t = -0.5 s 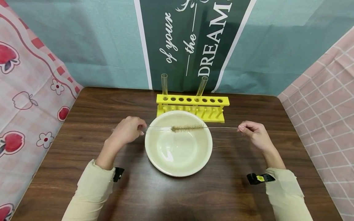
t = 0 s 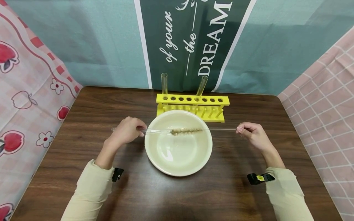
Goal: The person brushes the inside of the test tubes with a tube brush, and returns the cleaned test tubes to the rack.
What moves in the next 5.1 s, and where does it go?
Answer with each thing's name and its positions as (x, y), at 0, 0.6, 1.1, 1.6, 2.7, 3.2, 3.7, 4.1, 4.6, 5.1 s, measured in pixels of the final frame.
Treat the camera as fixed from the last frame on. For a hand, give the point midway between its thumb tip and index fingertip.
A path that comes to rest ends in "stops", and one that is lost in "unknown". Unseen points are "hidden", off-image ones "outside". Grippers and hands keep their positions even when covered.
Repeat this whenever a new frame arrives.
clear glass test tube: (143, 131) (143, 130) (141, 130) (141, 129) (142, 129) (143, 128) (146, 127) (150, 127) (156, 126) (162, 127)
wire-handled tube brush: (207, 130) (206, 130) (205, 130) (205, 130) (201, 129) (195, 128) (189, 128) (185, 127) (179, 127) (170, 127)
left hand: (147, 133) (147, 133) (146, 132) (146, 132) (146, 132) (146, 130) (149, 130) (153, 129) (159, 128) (165, 129)
right hand: (243, 132) (241, 133) (239, 135) (239, 135) (234, 133) (229, 131) (223, 131) (218, 132) (211, 130) (203, 131)

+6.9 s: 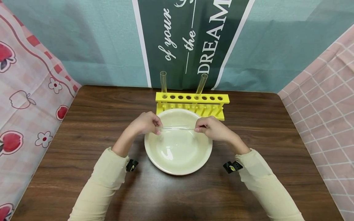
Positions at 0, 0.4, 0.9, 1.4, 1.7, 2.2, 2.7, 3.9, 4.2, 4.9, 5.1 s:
clear glass test tube: (163, 129) (164, 128) (163, 128) (161, 128) (161, 128) (159, 128) (156, 129) (141, 128) (138, 128) (135, 129) (135, 130)
wire-handled tube brush: (168, 128) (170, 127) (170, 128) (172, 127) (174, 128) (177, 127) (181, 128) (196, 127) (199, 127) stops
left hand: (163, 132) (165, 131) (163, 131) (164, 132) (163, 132) (161, 132) (157, 131) (143, 130) (140, 131) (137, 132) (139, 133)
right hand: (200, 133) (202, 130) (202, 130) (205, 128) (207, 128) (209, 128) (213, 128) (231, 129) (233, 130) stops

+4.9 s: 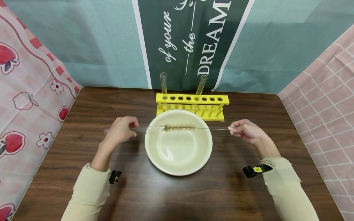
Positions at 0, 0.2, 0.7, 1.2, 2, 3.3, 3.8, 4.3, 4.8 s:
clear glass test tube: (135, 130) (135, 130) (139, 130) (141, 130) (148, 128) (167, 130) (169, 127) (168, 124) (165, 125)
wire-handled tube brush: (201, 128) (201, 129) (196, 130) (192, 129) (183, 127) (175, 130) (176, 126) stops
left hand: (138, 133) (139, 134) (143, 135) (144, 134) (149, 132) (168, 132) (170, 130) stops
right hand: (235, 131) (235, 131) (229, 135) (225, 136) (216, 132) (208, 134) (208, 129) (211, 126) (211, 128)

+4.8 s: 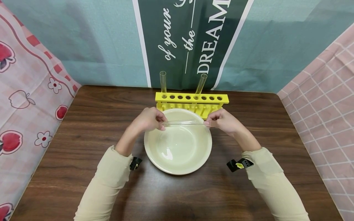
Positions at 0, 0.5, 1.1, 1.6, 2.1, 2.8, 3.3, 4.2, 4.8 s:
clear glass test tube: (165, 123) (162, 123) (159, 122) (153, 122) (149, 122) (141, 122) (138, 124) (139, 128) (145, 128)
wire-handled tube brush: (176, 123) (179, 123) (183, 122) (190, 122) (193, 122) (200, 122) (203, 124) (203, 126) (194, 126)
left hand: (168, 127) (167, 126) (164, 124) (157, 124) (153, 125) (143, 126) (140, 128) (141, 132) (147, 131)
right hand: (211, 127) (212, 126) (218, 123) (225, 124) (229, 124) (236, 126) (239, 127) (238, 130) (229, 129)

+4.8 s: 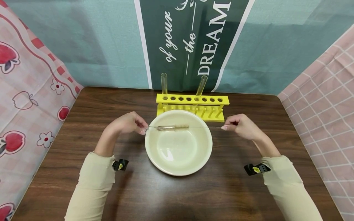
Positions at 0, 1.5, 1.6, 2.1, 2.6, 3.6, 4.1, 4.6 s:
clear glass test tube: (146, 129) (164, 128) stops
wire-handled tube brush: (194, 127) (173, 127) stops
left hand: (148, 132) (166, 131) (166, 131) (168, 131) stops
right hand: (229, 131) (206, 130) (206, 129) (207, 130) (208, 131) (209, 130) stops

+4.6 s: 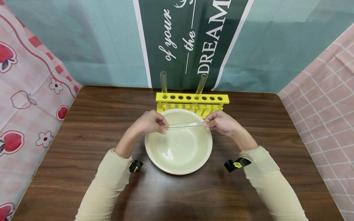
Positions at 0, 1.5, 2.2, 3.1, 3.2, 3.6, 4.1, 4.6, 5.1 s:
clear glass test tube: (166, 127) (147, 126) (133, 120) (162, 91) (164, 89) (174, 83) (182, 75) (184, 77) (181, 90)
wire-handled tube brush: (175, 126) (198, 125) (209, 130) (201, 138) (201, 138) (201, 139) stops
left hand: (169, 131) (149, 130) (137, 122) (163, 98) (166, 95) (178, 89) (186, 81) (188, 83) (185, 92)
right hand: (208, 127) (236, 127) (245, 134) (237, 137) (237, 137) (235, 138) (231, 137) stops

